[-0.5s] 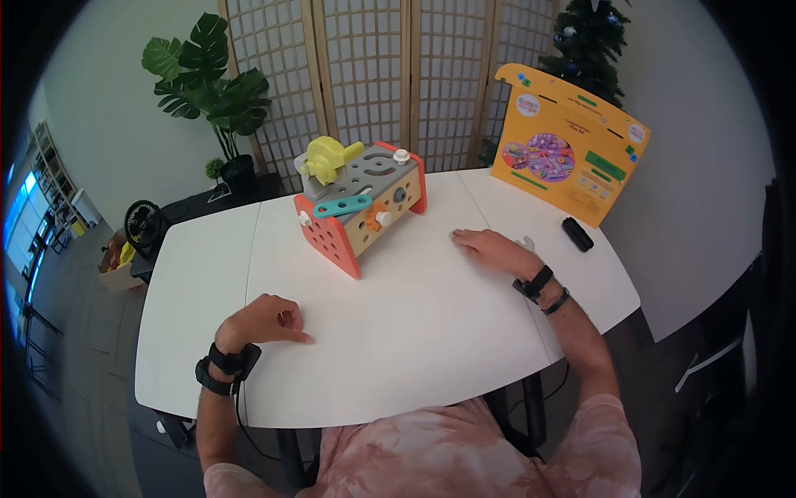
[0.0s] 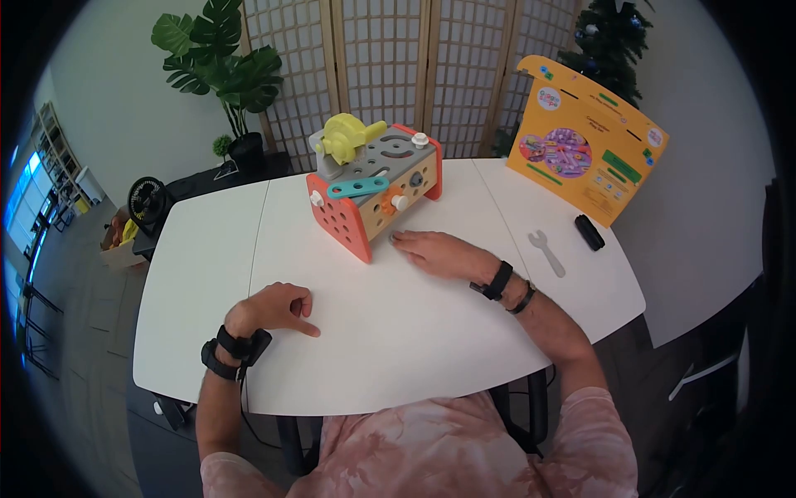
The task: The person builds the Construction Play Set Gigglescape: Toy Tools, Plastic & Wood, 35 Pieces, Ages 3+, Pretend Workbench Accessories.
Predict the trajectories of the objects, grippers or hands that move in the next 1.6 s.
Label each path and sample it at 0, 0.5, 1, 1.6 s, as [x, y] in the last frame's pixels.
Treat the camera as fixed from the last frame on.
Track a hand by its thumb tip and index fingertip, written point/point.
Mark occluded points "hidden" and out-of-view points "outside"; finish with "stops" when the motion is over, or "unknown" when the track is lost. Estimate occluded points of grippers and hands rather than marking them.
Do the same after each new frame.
gray toy wrench: [547, 253] [547, 253] [551, 257] [461, 228]
right hand: [411, 254]/[396, 241] [446, 233]/[427, 224] [555, 241]/[544, 234] [480, 237]/[486, 230]

